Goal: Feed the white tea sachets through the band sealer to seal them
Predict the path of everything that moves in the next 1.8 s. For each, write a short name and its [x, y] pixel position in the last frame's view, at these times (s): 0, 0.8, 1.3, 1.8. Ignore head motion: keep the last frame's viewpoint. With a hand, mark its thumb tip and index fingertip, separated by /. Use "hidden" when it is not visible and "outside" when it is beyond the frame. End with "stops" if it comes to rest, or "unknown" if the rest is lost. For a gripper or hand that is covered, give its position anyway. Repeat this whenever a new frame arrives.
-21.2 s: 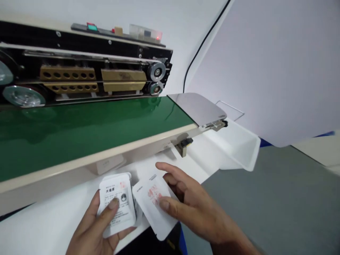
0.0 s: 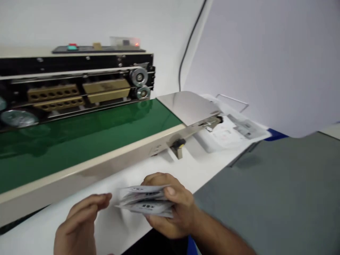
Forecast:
second stack of white tea sachets: [146, 200] [105, 216] [106, 210] [98, 228]
left hand: [99, 241]/[87, 209] [103, 219]/[97, 194] [91, 245]/[98, 185] [68, 211]/[96, 199]
right hand: [151, 220]/[171, 196] [106, 246]/[118, 176] [111, 229]/[109, 177] [96, 247]/[112, 174]

